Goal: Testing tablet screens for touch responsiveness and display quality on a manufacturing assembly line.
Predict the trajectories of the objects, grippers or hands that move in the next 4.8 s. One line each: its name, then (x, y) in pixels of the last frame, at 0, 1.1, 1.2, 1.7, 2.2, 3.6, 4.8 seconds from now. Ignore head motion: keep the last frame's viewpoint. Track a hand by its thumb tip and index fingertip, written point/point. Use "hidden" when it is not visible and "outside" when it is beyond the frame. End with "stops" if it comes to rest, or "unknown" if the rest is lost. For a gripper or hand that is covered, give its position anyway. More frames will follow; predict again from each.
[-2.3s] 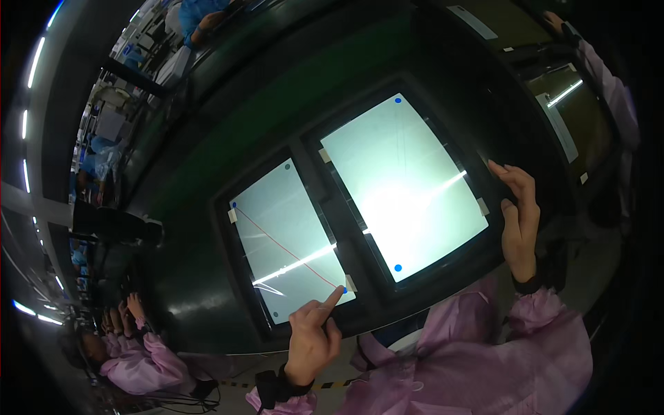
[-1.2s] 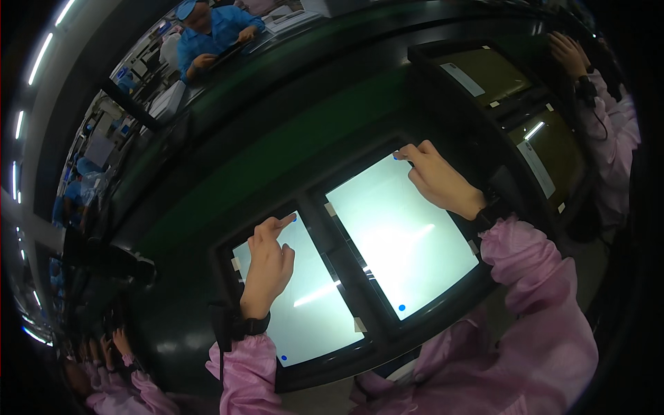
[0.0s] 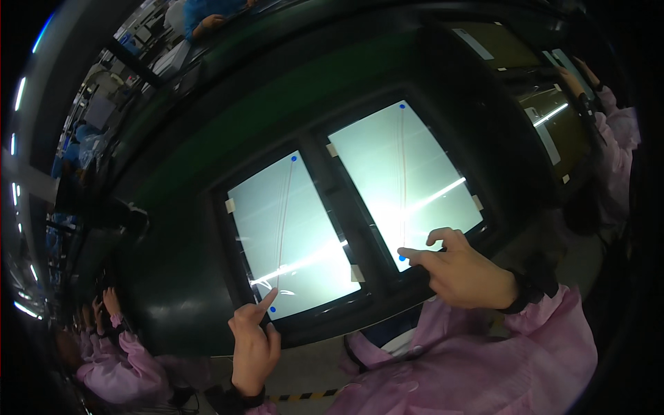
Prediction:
left hand: (268, 330)/(265, 298) (239, 264)/(221, 240) stops
right hand: (434, 278)/(407, 252) (433, 157)/(412, 136) (434, 127)/(413, 106) (429, 165)/(413, 152) (434, 270)/(405, 250) (401, 133)/(386, 115) (443, 154)/(431, 132)

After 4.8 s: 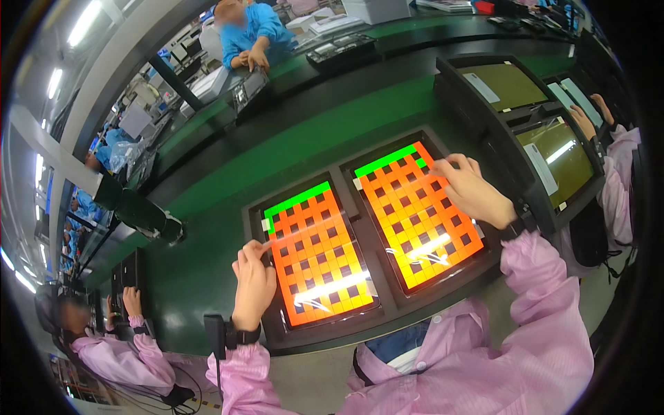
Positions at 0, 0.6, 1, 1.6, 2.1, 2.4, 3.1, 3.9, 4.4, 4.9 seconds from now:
left hand: (267, 269)/(264, 247) (299, 356)/(286, 329) (365, 337)/(365, 303) (327, 314)/(311, 301) (319, 293)/(315, 269) (315, 217)/(316, 192) (347, 323)/(353, 289) (310, 253)/(310, 225) (321, 275)/(321, 248) (322, 299)/(318, 270)
right hand: (451, 189)/(442, 170) (486, 276)/(476, 244) (440, 300)/(423, 277) (447, 175)/(438, 157) (450, 215)/(431, 195) (381, 182)/(366, 164) (434, 293)/(419, 275) (397, 215)/(391, 198) (405, 242)/(397, 218) (435, 249)/(416, 228)

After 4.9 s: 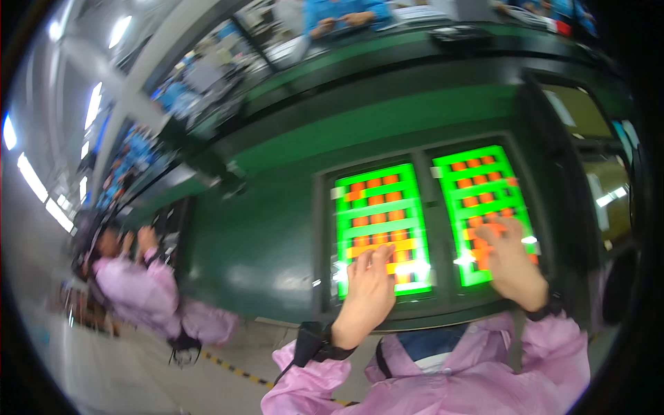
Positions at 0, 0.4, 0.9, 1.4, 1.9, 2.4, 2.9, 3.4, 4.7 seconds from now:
left hand: (383, 278)/(389, 248) (393, 298)/(403, 268) (350, 218)/(354, 192) (342, 301)/(354, 274) (362, 225)/(373, 197) (375, 228)/(385, 196) (379, 315)/(392, 285) (355, 294)/(348, 270) (348, 307)/(348, 283)
right hand: (500, 257)/(489, 230) (506, 275)/(494, 249) (538, 253)/(532, 225) (490, 195)/(480, 173) (505, 255)/(497, 224) (519, 268)/(512, 241) (513, 182)/(500, 162) (519, 273)/(512, 245) (551, 273)/(560, 235)

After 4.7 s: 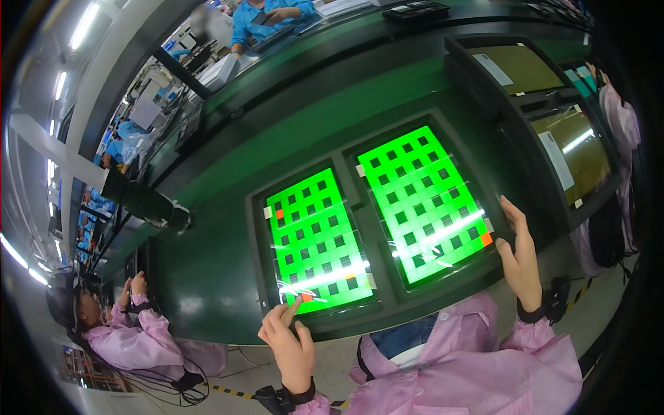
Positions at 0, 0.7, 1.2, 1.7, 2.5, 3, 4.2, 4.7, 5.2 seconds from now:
black foam tray with two tablets: (368, 224) (368, 224) (368, 224) (289, 249) (200, 276) stops
black foam tray with two tablets: (544, 101) (544, 101) (544, 101) (544, 101) (548, 108) (531, 90) (396, 227) (402, 231) (402, 231)
left hand: (296, 328)/(289, 306) (264, 245)/(264, 220) (343, 313)/(346, 286) (264, 325)/(235, 325) (467, 291)/(479, 271) (513, 166)/(510, 155) (277, 224)/(268, 215) (333, 224)/(340, 202) (340, 233)/(345, 210)
right hand: (503, 244)/(503, 203) (488, 219)/(490, 188) (477, 206)/(472, 176) (390, 223)/(378, 195) (575, 219)/(583, 192) (537, 203)/(548, 177) (460, 331)/(454, 331) (467, 163)/(456, 151) (473, 171)/(464, 155)

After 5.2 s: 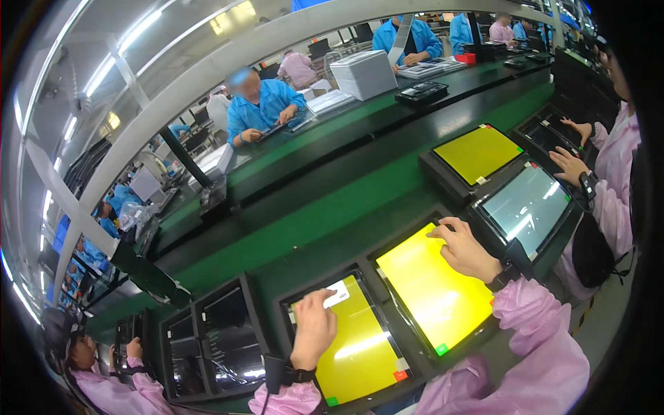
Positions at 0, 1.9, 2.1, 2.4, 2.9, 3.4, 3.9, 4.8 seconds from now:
left hand: (329, 313)/(332, 294) (273, 369)/(242, 327) unknown
right hand: (445, 249)/(435, 236) (471, 310)/(465, 233) (575, 339)/(593, 188) unknown

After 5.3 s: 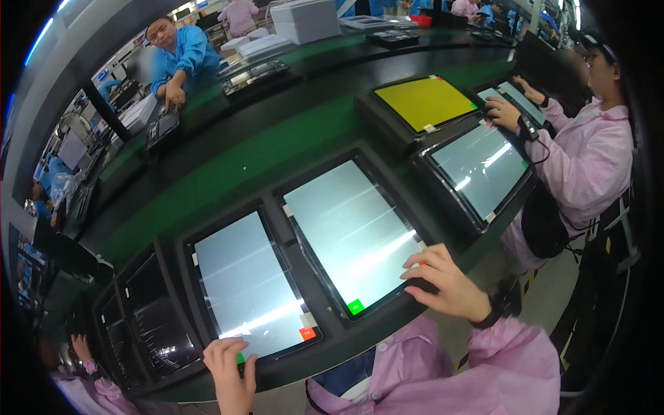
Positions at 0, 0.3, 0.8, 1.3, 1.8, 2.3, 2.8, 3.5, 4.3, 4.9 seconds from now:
left hand: (248, 363)/(240, 346) (264, 363)/(254, 345) (276, 377)/(277, 366) unknown
right hand: (411, 292)/(408, 278) (400, 295)/(392, 278) (393, 291)/(387, 273) (381, 301)/(368, 293) (393, 296)/(386, 292) (399, 296)/(390, 292) (387, 319)/(374, 315) (365, 219)/(350, 208) (325, 208)/(311, 195) (316, 213)/(305, 205)

